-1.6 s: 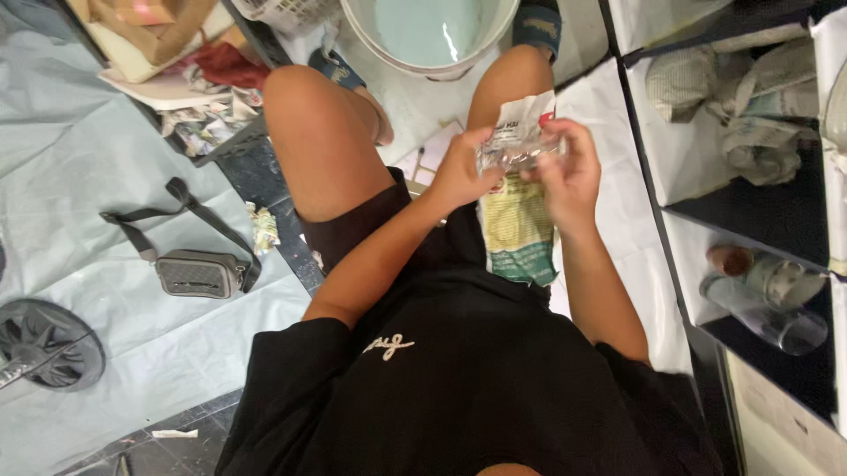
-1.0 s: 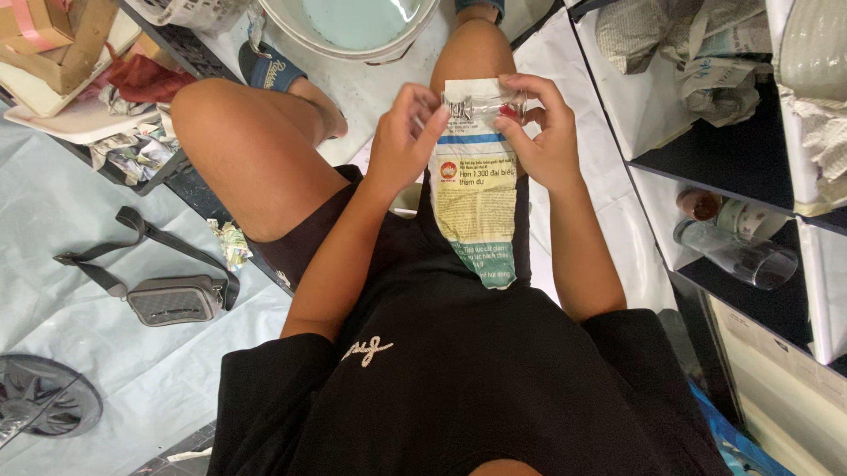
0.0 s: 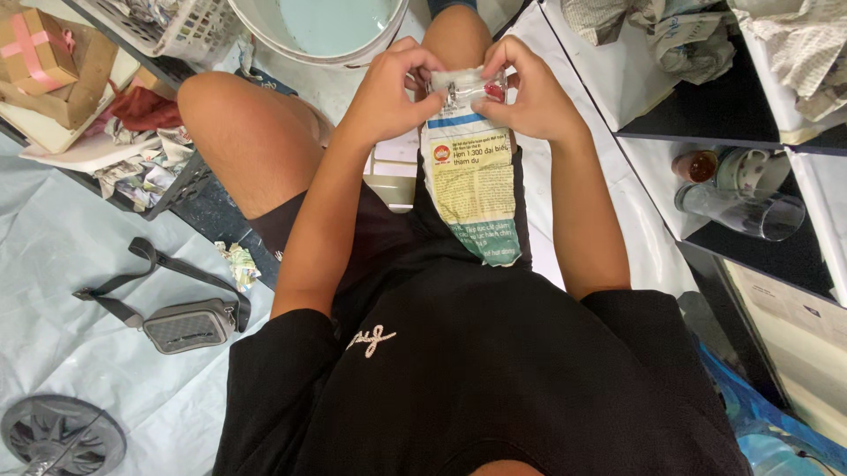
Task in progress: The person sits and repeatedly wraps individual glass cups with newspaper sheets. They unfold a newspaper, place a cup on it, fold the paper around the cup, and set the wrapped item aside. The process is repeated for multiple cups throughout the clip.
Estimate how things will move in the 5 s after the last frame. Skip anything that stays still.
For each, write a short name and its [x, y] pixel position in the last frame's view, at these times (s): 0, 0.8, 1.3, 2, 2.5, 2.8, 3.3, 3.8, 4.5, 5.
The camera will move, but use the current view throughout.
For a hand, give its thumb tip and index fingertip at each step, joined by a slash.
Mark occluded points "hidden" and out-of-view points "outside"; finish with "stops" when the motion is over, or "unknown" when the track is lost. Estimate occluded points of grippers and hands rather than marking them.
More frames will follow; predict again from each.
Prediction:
small clear glass cup: [461, 90] [465, 110] hidden hidden hidden hidden hidden hidden hidden hidden
narrow yellow and green newspaper strip: [471, 172] [463, 175] [464, 176] [471, 170] [468, 171] [473, 170] [472, 175] [476, 178] [483, 183] [488, 194]
left hand: [443, 95]/[440, 79] [449, 110]/[445, 101] [459, 121]/[457, 88] [468, 126]/[471, 106] [463, 132]/[470, 108] [465, 134]/[466, 118] [464, 146]/[476, 127] [468, 158]/[471, 149] [473, 180]/[476, 170] [472, 210]/[479, 195]
right hand: [480, 108]/[492, 77] [478, 121]/[490, 101] [486, 126]/[491, 117] [490, 123]/[488, 106] [485, 132]/[481, 105] [489, 131]/[487, 110] [491, 152]/[486, 124] [490, 162]/[486, 130] [491, 185]/[489, 159] [495, 208]/[497, 182]

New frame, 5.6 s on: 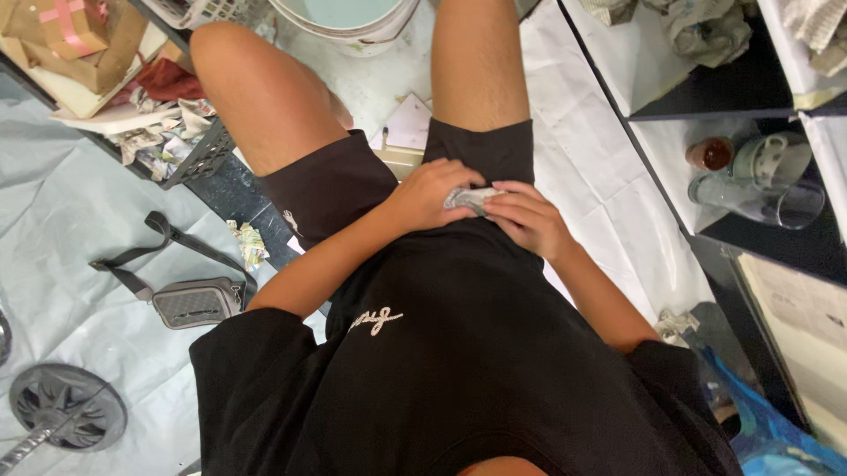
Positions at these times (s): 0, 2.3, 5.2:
left hand: [474, 215]/[479, 187] [440, 38]/outside [191, 62]/[183, 62]
right hand: [489, 215]/[486, 204] outside [254, 42]/[228, 7]

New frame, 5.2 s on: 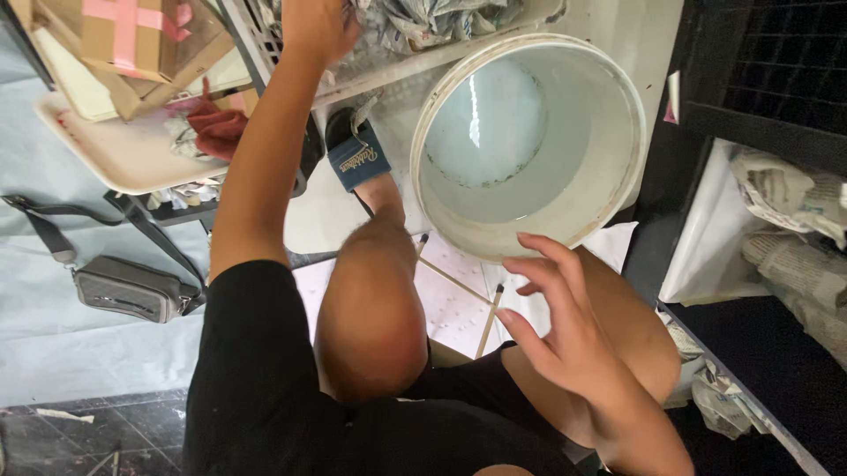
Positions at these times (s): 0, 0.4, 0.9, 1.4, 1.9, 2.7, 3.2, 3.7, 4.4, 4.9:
large SAIGON newspaper sheet: [377, 26] [357, 29] [508, 401] outside outside outside outside outside outside outside
left hand: [353, 15]/[344, 5] [334, 7]/[321, 19] [483, 427]/[494, 379] outside outside outside outside [577, 443]/[581, 433] outside outside
right hand: [502, 312]/[510, 263] [491, 354]/[497, 311] [501, 417]/[532, 423] outside outside outside outside outside outside outside

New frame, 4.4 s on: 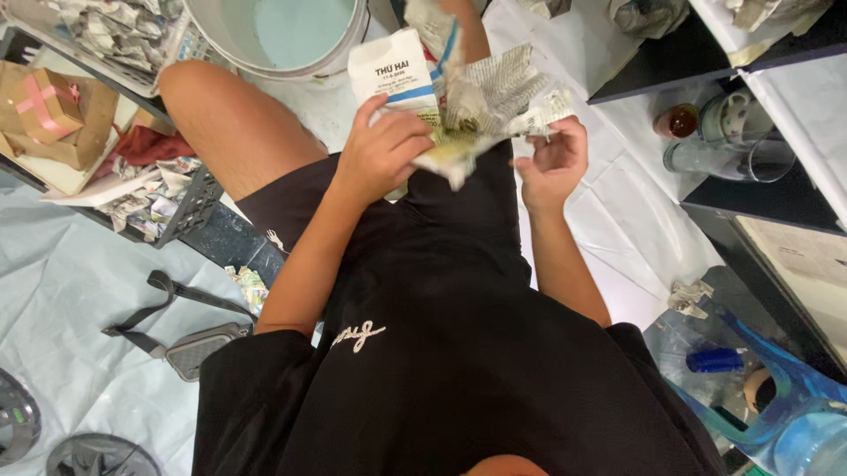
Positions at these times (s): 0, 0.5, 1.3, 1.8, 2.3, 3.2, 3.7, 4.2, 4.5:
large SAIGON newspaper sheet: [457, 99] [454, 116] [507, 152] [488, 177] [483, 160] [387, 171] [375, 160] [384, 161] [388, 179]
tall clear glass: [728, 159] [728, 159] [728, 159] [728, 159] [717, 183] [364, 57] [382, 78] [387, 78] [377, 70]
left hand: [423, 152]/[427, 143] [434, 237]/[447, 226] [514, 203]/[543, 163] [525, 188]/[539, 176] [537, 149]/[557, 124] [459, 220]/[453, 177] [377, 73]/[349, 53] [372, 122]/[351, 60] [371, 126]/[369, 33]
right hand: [515, 156]/[551, 130] [570, 30]/[605, 20] [675, 169]/[739, 186] [705, 172]/[778, 205] [686, 185]/[768, 187] [412, 82]/[443, 1] [418, 120]/[439, 37] [471, 75]/[441, 18] [429, 59]/[417, 84]

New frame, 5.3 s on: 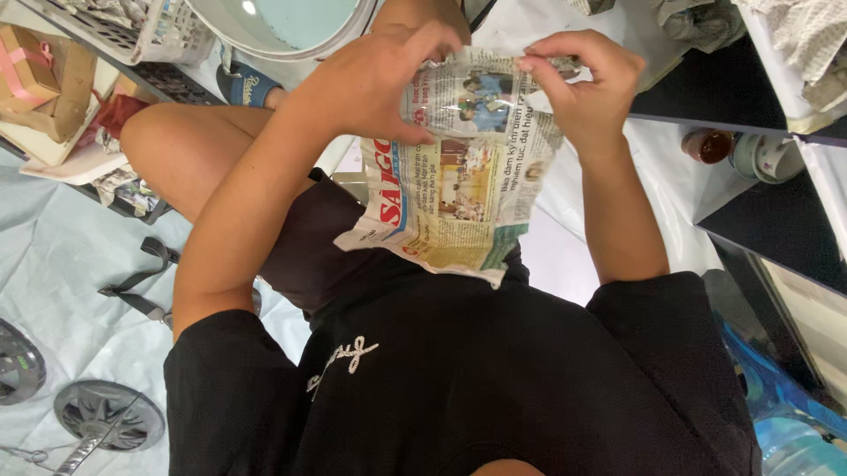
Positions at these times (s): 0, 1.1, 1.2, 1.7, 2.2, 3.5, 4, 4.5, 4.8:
large SAIGON newspaper sheet: [457, 165] [449, 186] [442, 185] [431, 187] [444, 167] [438, 156] [441, 156] [451, 154] [468, 166]
tall clear glass: [457, 98] [475, 121] [467, 125] [446, 127] [459, 128] [451, 102] hidden hidden hidden
left hand: [428, 139]/[456, 50] [427, 150]/[469, 86] [434, 152]/[460, 91] [420, 153]/[406, 86] [400, 131]/[404, 103] [415, 128]/[457, 55] [426, 139]/[458, 109] [433, 162]/[451, 119] [432, 202]/[447, 168]
right hand: [526, 54]/[542, 46] [485, 104]/[491, 71] [474, 121]/[472, 83] [483, 163]/[479, 96] [501, 157]/[487, 87] [480, 141]/[471, 61] [483, 164]/[472, 94] [477, 179]/[471, 108] [494, 195]/[496, 123]

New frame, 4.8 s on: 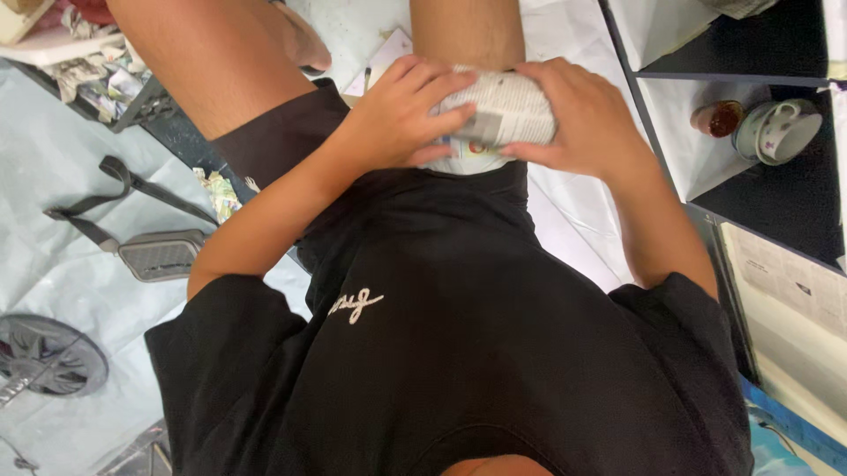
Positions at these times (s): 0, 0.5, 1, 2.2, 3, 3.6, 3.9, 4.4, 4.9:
large SAIGON newspaper sheet: [487, 114] [476, 150] [490, 159] [527, 202] [718, 132] hidden hidden hidden hidden
left hand: [440, 154]/[464, 114] [451, 186]/[443, 123] [459, 194]/[465, 128] [490, 221]/[526, 163] [621, 197]/[681, 151] [583, 186]/[617, 168] [570, 184]/[606, 172] [464, 158]/[490, 141] outside
right hand: [507, 152]/[521, 70] [498, 181]/[501, 146] [525, 189]/[539, 133] [523, 243]/[555, 157] [755, 141]/[740, 119] [762, 82]/[796, 88] [769, 73]/[824, 69] [609, 116]/[655, 114] outside

